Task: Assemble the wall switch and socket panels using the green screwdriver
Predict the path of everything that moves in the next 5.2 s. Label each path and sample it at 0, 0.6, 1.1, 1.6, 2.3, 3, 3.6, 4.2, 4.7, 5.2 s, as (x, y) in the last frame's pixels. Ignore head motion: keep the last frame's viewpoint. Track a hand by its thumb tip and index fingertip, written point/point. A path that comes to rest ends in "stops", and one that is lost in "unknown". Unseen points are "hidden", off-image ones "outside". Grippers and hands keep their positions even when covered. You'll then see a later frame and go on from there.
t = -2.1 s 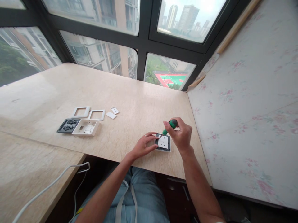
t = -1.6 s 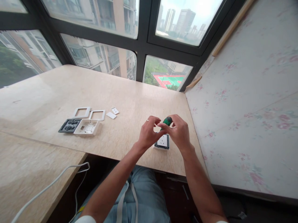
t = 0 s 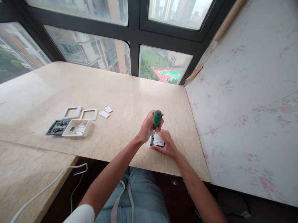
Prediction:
left hand: (153, 114)/(161, 117) (158, 114)/(164, 120) (160, 114)/(168, 114) (165, 112)/(162, 115) (166, 121)/(162, 119) (167, 119)/(161, 117) (168, 122)/(161, 116) (160, 117)/(160, 116) (152, 108)/(162, 116) (158, 111)/(163, 118)

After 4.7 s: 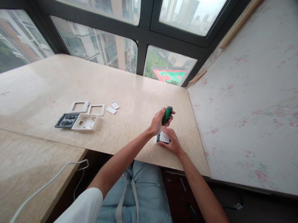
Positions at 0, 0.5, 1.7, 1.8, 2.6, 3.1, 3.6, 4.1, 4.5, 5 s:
green screwdriver: (165, 120) (168, 120) (169, 120) (171, 120) (165, 120) (165, 118) (171, 120) (166, 117) (172, 121) (167, 117)
left hand: (165, 106)/(172, 114) (170, 109)/(173, 116) (168, 110)/(174, 118) (171, 113)/(172, 117) (161, 109)/(167, 122) (172, 112)/(169, 110) (175, 113)/(177, 114) (174, 111)/(168, 112) (179, 116)/(178, 118) (170, 102)/(172, 116)
right hand: (158, 143)/(160, 129) (158, 143)/(161, 129) (158, 143)/(160, 130) (158, 143)/(160, 131) (158, 143)/(160, 129) (158, 143)/(161, 128) (160, 144)/(166, 126) (159, 143)/(163, 128) stops

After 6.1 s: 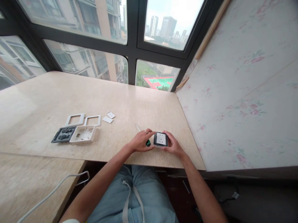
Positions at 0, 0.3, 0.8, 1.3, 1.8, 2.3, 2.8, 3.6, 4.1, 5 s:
green screwdriver: (145, 139) (148, 138) (148, 136) (146, 136) (141, 137) (155, 156) (148, 152) (167, 127) stops
left hand: (154, 146)/(156, 133) (156, 148)/(159, 131) (157, 148)/(161, 130) (156, 150)/(158, 129) (153, 142)/(154, 131) (160, 164)/(166, 158) (152, 161)/(155, 148) (113, 139)/(115, 138) (120, 139)/(122, 138) (118, 139)/(121, 137)
right hand: (161, 148)/(163, 131) (162, 149)/(163, 131) (163, 147)/(164, 132) (163, 147)/(163, 132) (170, 142)/(170, 135) (156, 153)/(155, 142) (154, 148)/(150, 147) (170, 128)/(170, 129) (144, 120)/(146, 117) (100, 128)/(96, 116)

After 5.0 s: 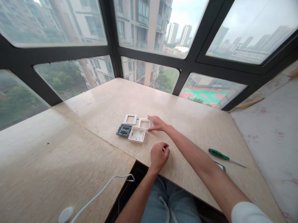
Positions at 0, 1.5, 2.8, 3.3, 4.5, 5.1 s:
thin white cover frame: (145, 124) (220, 169) (173, 138) (145, 120) stops
left hand: (166, 148)/(169, 147) (175, 151)/(172, 150) (171, 153)/(173, 153) (171, 154)/(174, 153) (131, 118)/(134, 109) (126, 125)/(131, 112)
right hand: (148, 131)/(146, 119) (223, 181)/(228, 156) (176, 148)/(178, 128) (148, 126)/(149, 113) (166, 155)/(164, 140) (163, 155)/(162, 142)

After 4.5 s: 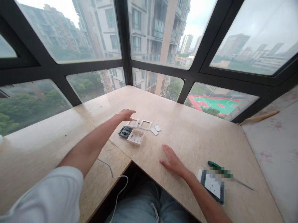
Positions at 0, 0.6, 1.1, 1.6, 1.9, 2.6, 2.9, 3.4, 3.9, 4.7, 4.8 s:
wide white cover frame: (133, 123) (133, 123) (136, 115) (218, 166) (226, 183) (214, 183) stops
left hand: (133, 122)/(136, 113) (128, 127)/(134, 116) (134, 121)/(137, 109) (207, 171)/(219, 150) (217, 190)/(231, 168) (207, 190)/(216, 169) (207, 190)/(215, 169) (207, 190)/(210, 168) (206, 191)/(211, 168) (208, 194)/(211, 168) (209, 195)/(210, 167)
right hand: (161, 161)/(161, 145) (159, 161)/(159, 148) (159, 160)/(159, 148) (177, 184)/(175, 171) (210, 215)/(210, 202) (216, 199)/(229, 181) (218, 200)/(228, 179) stops

